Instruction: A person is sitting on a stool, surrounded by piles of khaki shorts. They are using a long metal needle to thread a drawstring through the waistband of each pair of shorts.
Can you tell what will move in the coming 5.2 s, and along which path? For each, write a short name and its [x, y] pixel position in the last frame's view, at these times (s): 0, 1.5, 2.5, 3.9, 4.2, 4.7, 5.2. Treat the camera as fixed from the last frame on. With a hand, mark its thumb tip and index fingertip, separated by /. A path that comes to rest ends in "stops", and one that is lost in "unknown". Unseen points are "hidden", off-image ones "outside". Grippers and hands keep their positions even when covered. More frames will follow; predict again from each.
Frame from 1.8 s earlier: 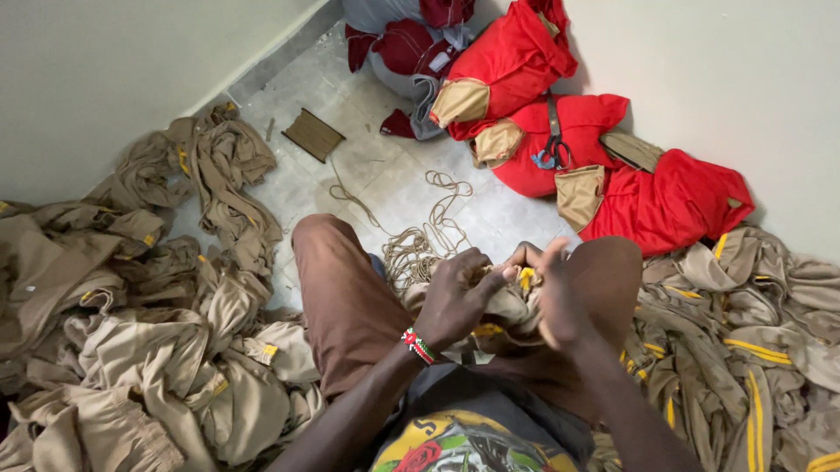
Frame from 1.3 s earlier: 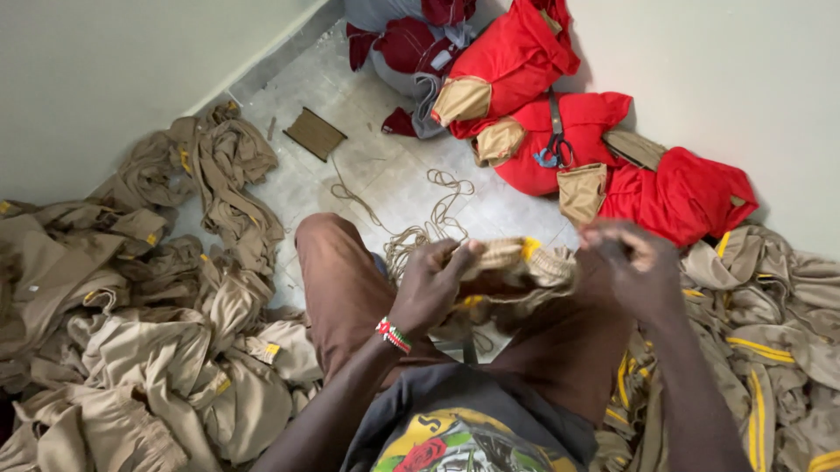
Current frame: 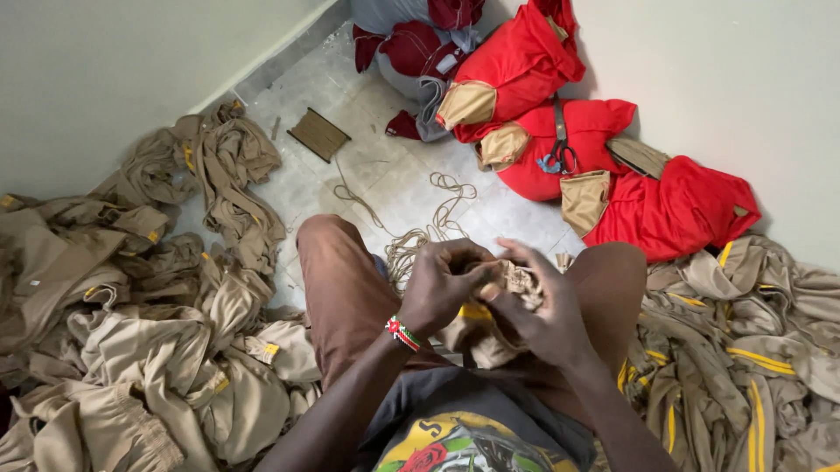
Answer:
khaki shorts with yellow stripes: [499, 315] [512, 299] [515, 304] [498, 273] [500, 291] [517, 297] [513, 300]
left hand: [498, 272]/[499, 266] [496, 276]/[497, 270] [515, 285]/[516, 278] [475, 256]/[482, 261] [481, 264]/[483, 254] [480, 274]/[489, 258] [482, 273]/[482, 268]
right hand: [495, 285]/[503, 254] [537, 266]/[543, 264] [545, 247]/[537, 278] [496, 269]/[501, 215] [480, 271]/[481, 243] [520, 266]/[525, 270] [543, 261]/[545, 260]

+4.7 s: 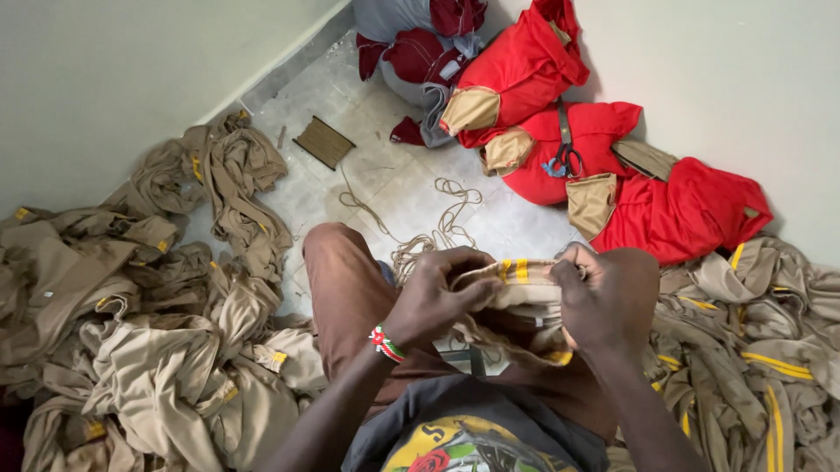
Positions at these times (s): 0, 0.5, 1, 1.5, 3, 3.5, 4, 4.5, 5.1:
khaki shorts with yellow stripes: [522, 304] [519, 307] [531, 312] [516, 302] [522, 312] [513, 275] [505, 268] [512, 288] [516, 312]
left hand: [484, 281]/[493, 265] [486, 280]/[487, 275] [507, 284]/[507, 276] [476, 289]/[489, 277] [512, 275]/[500, 302] [506, 261]/[494, 301] [497, 238]/[493, 260] [476, 261]/[487, 222] [510, 266]/[511, 271]
right hand: [524, 273]/[530, 277] [548, 268]/[550, 267] [542, 275]/[540, 285] [557, 269]/[561, 265] [549, 260]/[549, 285] [565, 260]/[579, 258] [506, 246]/[512, 221] [525, 257]/[526, 250] [569, 254]/[581, 270]

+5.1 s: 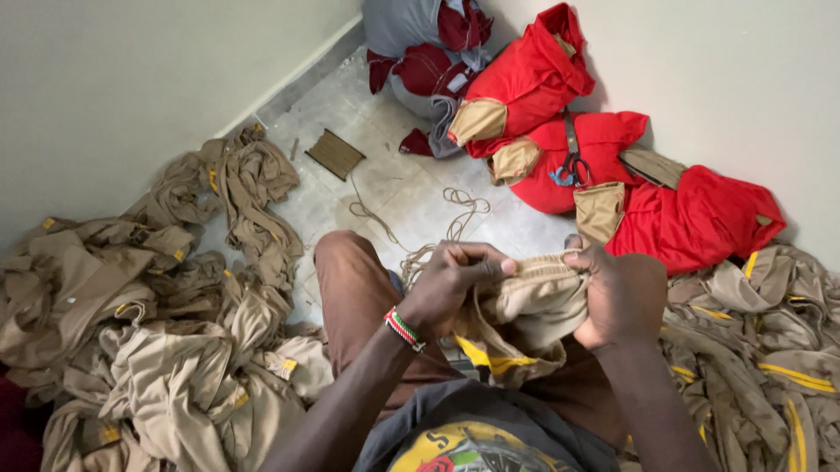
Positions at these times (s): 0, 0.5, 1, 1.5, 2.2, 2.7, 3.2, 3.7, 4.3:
khaki shorts with yellow stripes: [522, 312] [512, 286] [475, 299] [506, 287] [464, 261] [501, 299] [501, 284] [516, 284] [518, 284]
long metal needle: hidden hidden hidden [629, 214] [552, 211] [540, 223] [570, 218] [579, 218] [578, 211]
khaki drawstring cord: [420, 262] [420, 262] [420, 262] [431, 254] [428, 255] [431, 288] [453, 300] [456, 310] [437, 270]
left hand: [515, 266]/[517, 271] [511, 252]/[509, 217] [527, 244]/[525, 261] [503, 271]/[495, 279] [493, 268]/[494, 258] [488, 250]/[494, 248] [464, 250]/[461, 267] [468, 264]/[468, 231] [504, 250]/[505, 243]
right hand: [573, 255]/[585, 271] [534, 255]/[534, 263] [533, 227]/[513, 231] [631, 214]/[615, 219] [537, 230]/[534, 229] [526, 278]/[546, 258] [546, 258]/[569, 250] [553, 249]/[573, 240] [549, 255]/[571, 245]

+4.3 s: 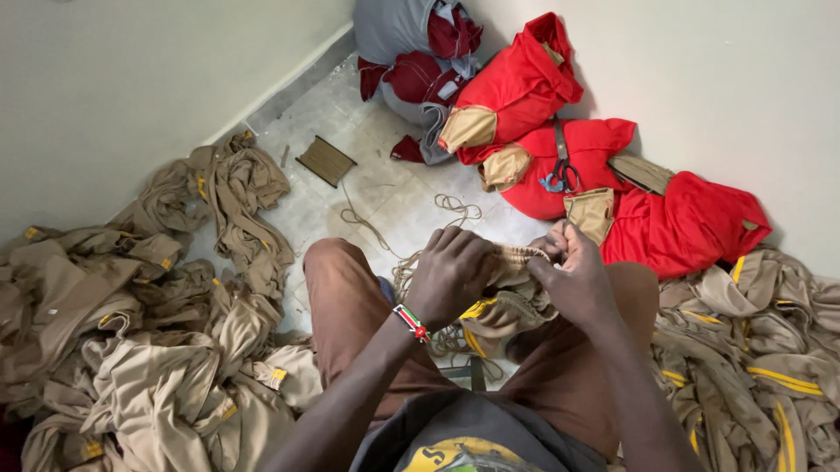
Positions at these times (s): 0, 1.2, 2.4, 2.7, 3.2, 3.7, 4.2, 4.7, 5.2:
khaki shorts with yellow stripes: [509, 291] [460, 286] [466, 276] [462, 274] [458, 266] [458, 266] [458, 266] [448, 265] [474, 242]
scissors with blue-wrapped handle: [562, 161] [562, 161] [523, 213] [484, 278] [445, 279] [434, 258] [578, 146] [572, 161] [572, 161]
long metal needle: [567, 219] [576, 271] [546, 206] hidden hidden hidden hidden hidden [525, 208]
khaki drawstring cord: [420, 282] [426, 275] [437, 259] [433, 284] [421, 293] [418, 286] [413, 243] [411, 245] [465, 281]
left hand: [494, 258]/[494, 252] [405, 225]/[400, 227] [445, 210]/[448, 216] [420, 226]/[424, 231] [390, 251]/[399, 259] [393, 250]/[398, 264] [441, 250]/[442, 263] [459, 256]/[457, 267] [477, 237]/[474, 238]
right hand: [539, 263]/[561, 252] [536, 290]/[556, 293] [524, 221]/[528, 226] [497, 275]/[483, 292] [460, 279]/[457, 298] [444, 245]/[452, 256] [567, 170]/[583, 163] [452, 244]/[478, 240] [487, 214]/[508, 229]

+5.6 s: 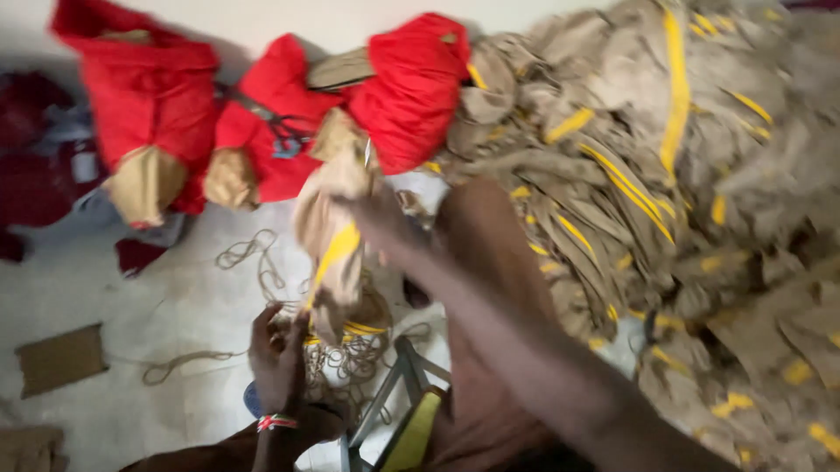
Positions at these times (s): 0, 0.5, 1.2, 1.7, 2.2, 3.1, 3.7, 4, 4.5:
khaki shorts with yellow stripes: [335, 243] [730, 120] hidden hidden hidden hidden hidden hidden hidden
long metal needle: [367, 155] hidden hidden [244, 348] [252, 342] [340, 240] [293, 359] hidden hidden
khaki drawstring cord: [339, 361] [331, 354] [337, 415] outside outside outside outside outside outside
left hand: [305, 319]/[282, 309] [303, 376]/[303, 372] [255, 323]/[262, 306] [281, 398]/[248, 358] [297, 367]/[258, 342] [280, 402]/[258, 388] [310, 404]/[302, 397] [284, 401]/[274, 402] [258, 389]/[288, 393]
right hand: [334, 195]/[338, 182] [783, 329]/[808, 326] [388, 341]/[388, 266] [227, 321]/[248, 339] [246, 289]/[261, 310] [320, 256]/[339, 259] [283, 368]/[288, 381] [301, 336]/[296, 347] [289, 406]/[287, 396]

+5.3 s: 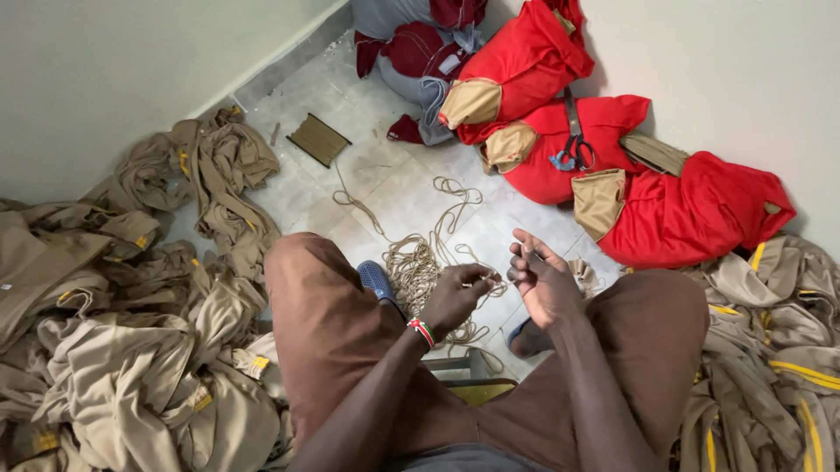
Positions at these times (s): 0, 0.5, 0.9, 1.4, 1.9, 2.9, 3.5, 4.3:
long metal needle: [528, 249] [493, 263] [482, 263] [482, 262] [482, 269] [485, 268] [524, 245] hidden
khaki drawstring cord: [417, 269] [423, 270] [422, 272] [422, 273] [419, 274] [420, 271] [427, 270] [528, 304]
left hand: [490, 282]/[497, 282] [481, 265]/[482, 262] [480, 264]/[480, 262] [482, 266]/[481, 264] [483, 269]/[481, 268] [482, 273]/[480, 272] [467, 277]/[472, 265] [527, 285]/[524, 272]
right hand: [521, 247]/[514, 235] [496, 260]/[491, 253] [489, 263]/[491, 259] [488, 261]/[488, 259] [483, 263]/[478, 266] [488, 265]/[486, 257] [525, 246]/[523, 241] [544, 265]/[536, 296]

